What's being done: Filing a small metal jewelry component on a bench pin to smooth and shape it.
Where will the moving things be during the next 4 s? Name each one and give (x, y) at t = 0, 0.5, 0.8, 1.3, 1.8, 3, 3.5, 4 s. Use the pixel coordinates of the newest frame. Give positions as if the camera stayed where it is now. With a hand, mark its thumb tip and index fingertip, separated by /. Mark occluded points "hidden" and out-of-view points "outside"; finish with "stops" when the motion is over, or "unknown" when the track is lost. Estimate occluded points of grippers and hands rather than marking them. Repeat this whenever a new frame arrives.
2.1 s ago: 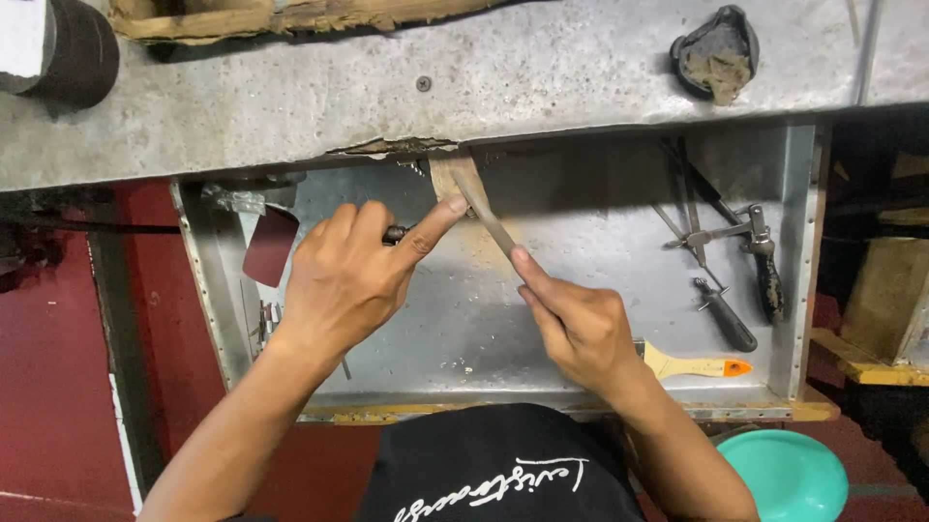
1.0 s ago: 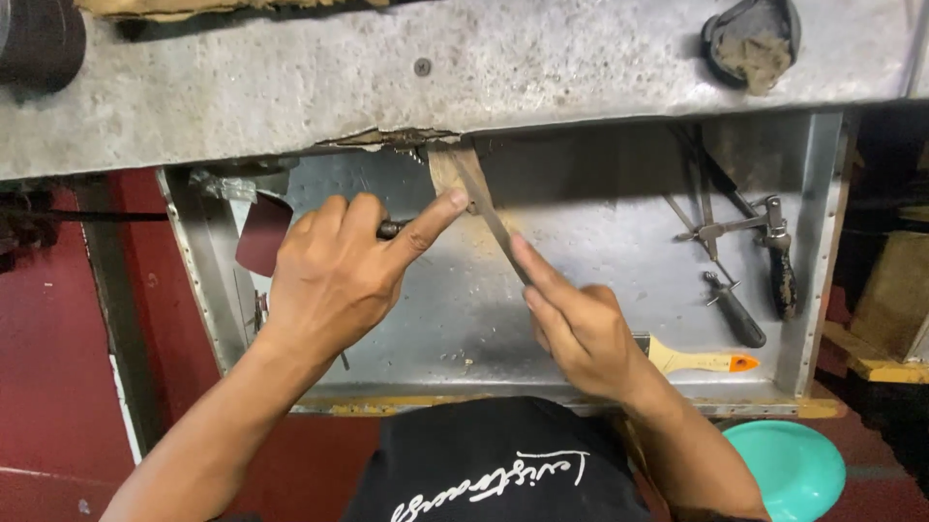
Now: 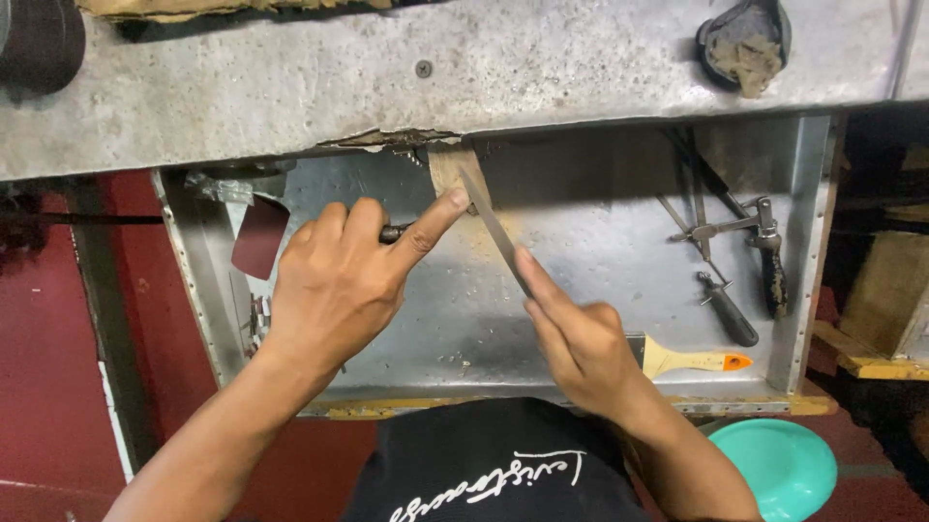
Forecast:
steel hand file: (502, 241) (493, 234) (494, 234) (502, 241) (507, 246) (490, 237) (523, 256) (495, 235)
left hand: (358, 229)/(457, 196) (358, 235)/(456, 195) (362, 234)/(457, 194) (360, 232)/(456, 193) (356, 234)/(452, 194) (357, 240)/(454, 197) (369, 233)/(452, 199) (365, 248)/(458, 201)
right hand: (534, 311)/(525, 260) (522, 302)/(514, 256) (522, 302)/(516, 254) (533, 300)/(525, 251) (536, 304)/(529, 261) (511, 295)/(508, 245) (545, 305)/(544, 261) (521, 291)/(522, 247)

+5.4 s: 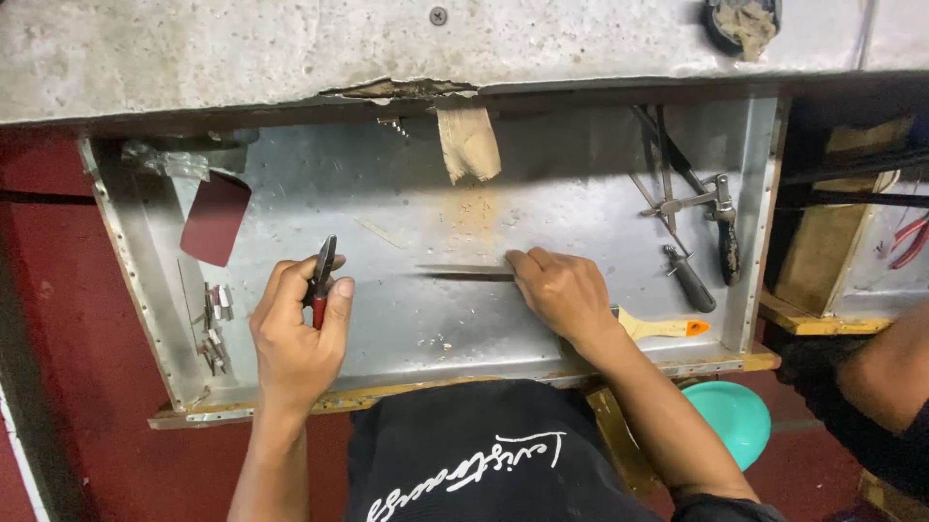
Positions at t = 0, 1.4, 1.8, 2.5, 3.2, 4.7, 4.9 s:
steel hand file: (491, 270) (531, 278) (572, 336) (592, 344) (580, 334) (599, 279) (573, 285)
red-handled pliers: (321, 283) (452, 357) (442, 370) (460, 362) (473, 357) (500, 326) (469, 326)
small metal jewelry piece: hidden hidden (490, 358) (507, 347) (513, 343) (543, 286) hidden
left hand: (342, 273)/(340, 262) (481, 340)/(490, 337) (490, 368)/(488, 349) (498, 356)/(498, 332) (500, 362)/(498, 330) (486, 339)/(538, 275) (459, 354)/(517, 280)
right hand: (522, 269)/(518, 265) (513, 317)/(501, 330) (503, 357)/(497, 340) (516, 340)/(516, 329) (523, 338)/(512, 329) (559, 290)/(551, 277) (541, 293)/(538, 268)

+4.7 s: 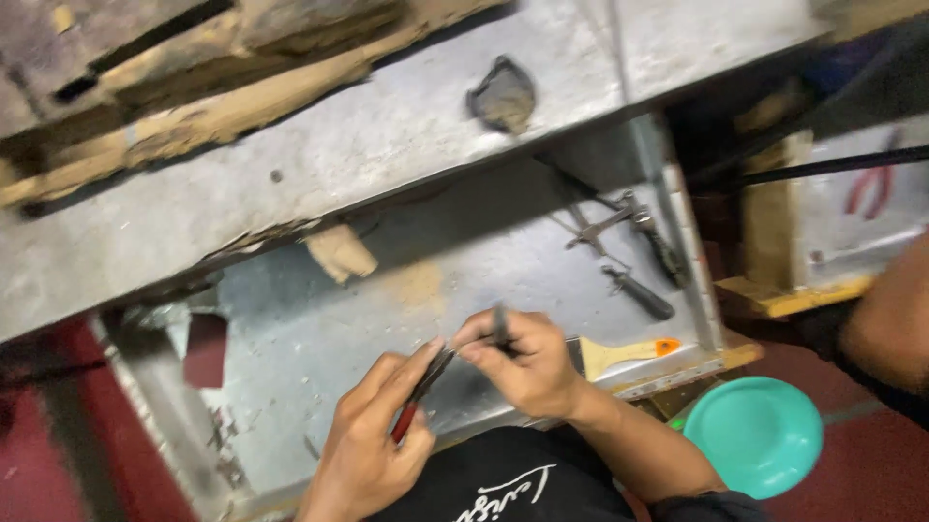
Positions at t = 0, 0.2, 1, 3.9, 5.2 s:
steel hand file: (501, 329) (479, 340) (435, 340) (406, 286) (399, 280)
red-handled pliers: (418, 394) (404, 399) (396, 383) hidden (299, 313)
small metal jewelry piece: (451, 348) hidden hidden hidden (353, 268)
left hand: (414, 408)/(439, 341) (402, 426)/(438, 346) (410, 394)/(422, 338) unknown
right hand: (465, 349)/(459, 338) (448, 356)/(441, 334) (453, 373)/(434, 351) (431, 324)/(421, 289) (428, 318)/(418, 285)

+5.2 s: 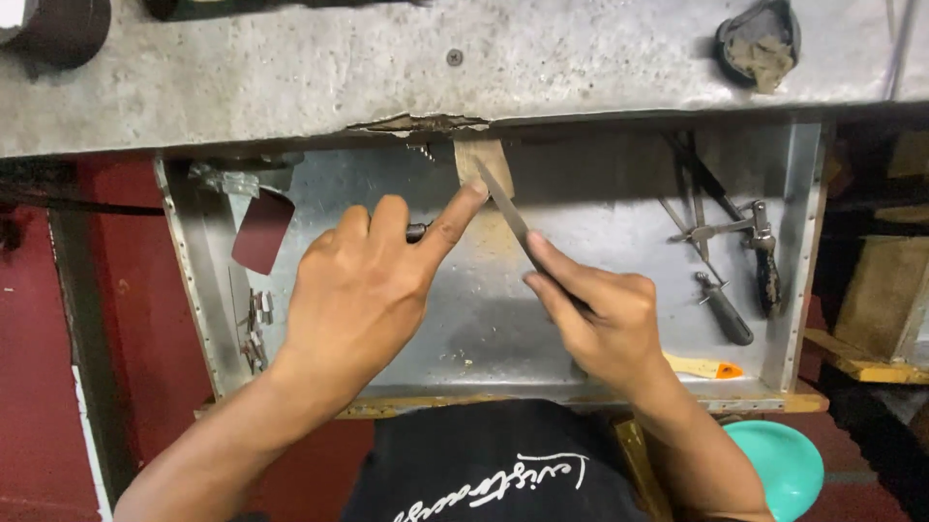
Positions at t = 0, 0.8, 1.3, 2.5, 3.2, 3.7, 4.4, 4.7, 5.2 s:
steel hand file: (520, 229) (533, 248) (526, 240) (597, 297) (533, 290) (549, 329) (589, 272) (583, 270) (533, 230)
red-handled pliers: (415, 232) (414, 232) (414, 232) (478, 378) (480, 394) (448, 355) (491, 337) (491, 336) (419, 250)
small metal jewelry piece: (489, 200) (489, 199) (489, 199) (545, 333) (512, 356) (507, 351) (542, 319) (539, 316) (487, 197)
left hand: (376, 245)/(478, 184) (369, 242)/(477, 183) (375, 238)/(477, 184) (492, 399)/(531, 322) (515, 362)/(491, 364) (501, 360)/(480, 335) (467, 367)/(510, 310) (466, 364)/(510, 309) (450, 263)/(469, 194)
right hand: (536, 279)/(543, 241) (552, 284)/(546, 246) (545, 276)/(539, 236) (560, 329)/(560, 304) (527, 349)/(518, 342) (515, 354)/(521, 337) (550, 321)/(551, 308) (547, 317)/(549, 305) (541, 279)/(548, 249)

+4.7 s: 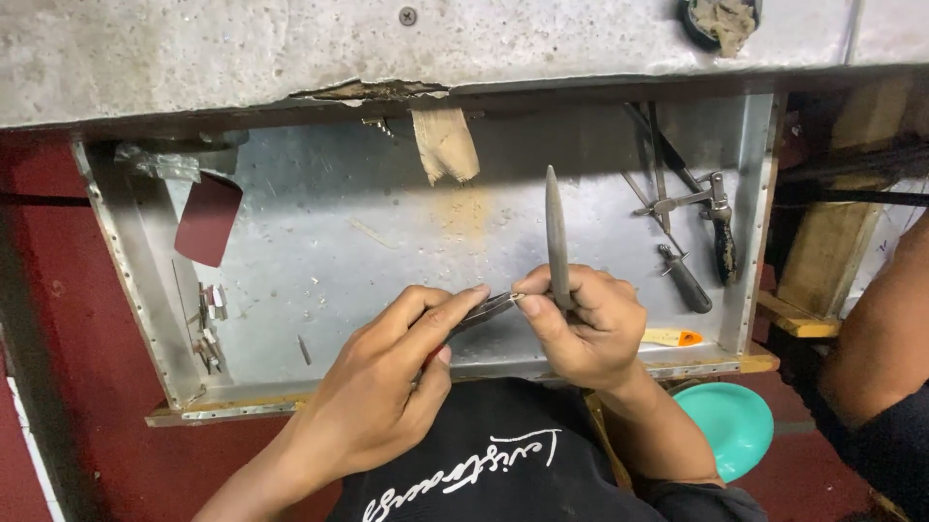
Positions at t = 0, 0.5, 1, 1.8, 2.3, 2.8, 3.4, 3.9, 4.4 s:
steel hand file: (557, 246) (504, 207) (482, 183) (493, 200) (494, 198) (585, 232) (564, 256) (534, 298) (547, 301)
red-handled pliers: (467, 319) (386, 233) hidden hidden hidden (463, 319) (433, 338) (427, 347) (425, 345)
small metal jewelry piece: (515, 296) (456, 174) (458, 175) (457, 175) (455, 172) (498, 292) (517, 313) (493, 337) (491, 338)
left hand: (442, 350)/(485, 290) (421, 245)/(436, 171) (414, 241)/(442, 169) (409, 244)/(441, 168) (415, 242)/(441, 169) (449, 352)/(483, 281) (468, 334)/(454, 304) (484, 346)/(452, 319) (480, 345)/(449, 315)
right hand: (524, 296)/(524, 284) (515, 258)/(522, 226) (505, 228)/(499, 200) (514, 247)/(511, 219) (515, 247)/(515, 219) (544, 274)/(547, 255) (528, 311)/(525, 305) (506, 340)/(509, 324) (506, 341)/(510, 326)

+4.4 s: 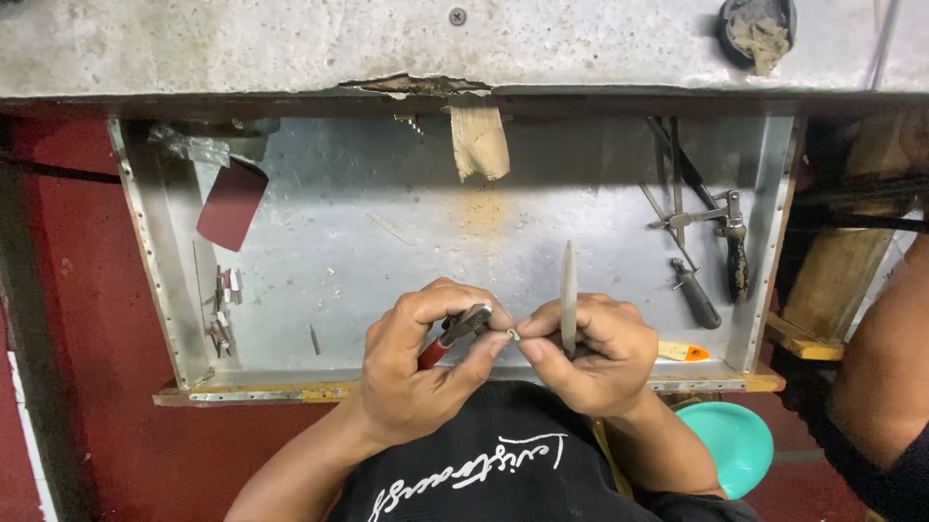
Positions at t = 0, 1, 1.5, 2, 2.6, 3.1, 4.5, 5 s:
steel hand file: (568, 302) (570, 291) (577, 286) (612, 262) (549, 223) (509, 229) (507, 214) (507, 199)
red-handled pliers: (451, 334) (452, 329) (455, 326) (483, 330) (456, 256) hidden hidden hidden
small metal jewelry piece: (512, 334) (515, 329) (520, 327) (543, 308) (497, 227) (474, 166) (480, 172) (482, 176)
left hand: (504, 338)/(477, 305) (507, 334)/(478, 295) (506, 333)/(483, 294) (459, 351)/(505, 302) (447, 286)/(475, 229) (427, 230)/(460, 158) (445, 239)/(465, 170) (446, 239)/(465, 171)
right hand: (524, 338)/(528, 324) (519, 335)/(531, 319) (519, 330)/(536, 310) (545, 310)/(560, 299) (529, 281)/(563, 229) (519, 274)/(523, 223) (506, 260)/(521, 212) (499, 256)/(520, 207)

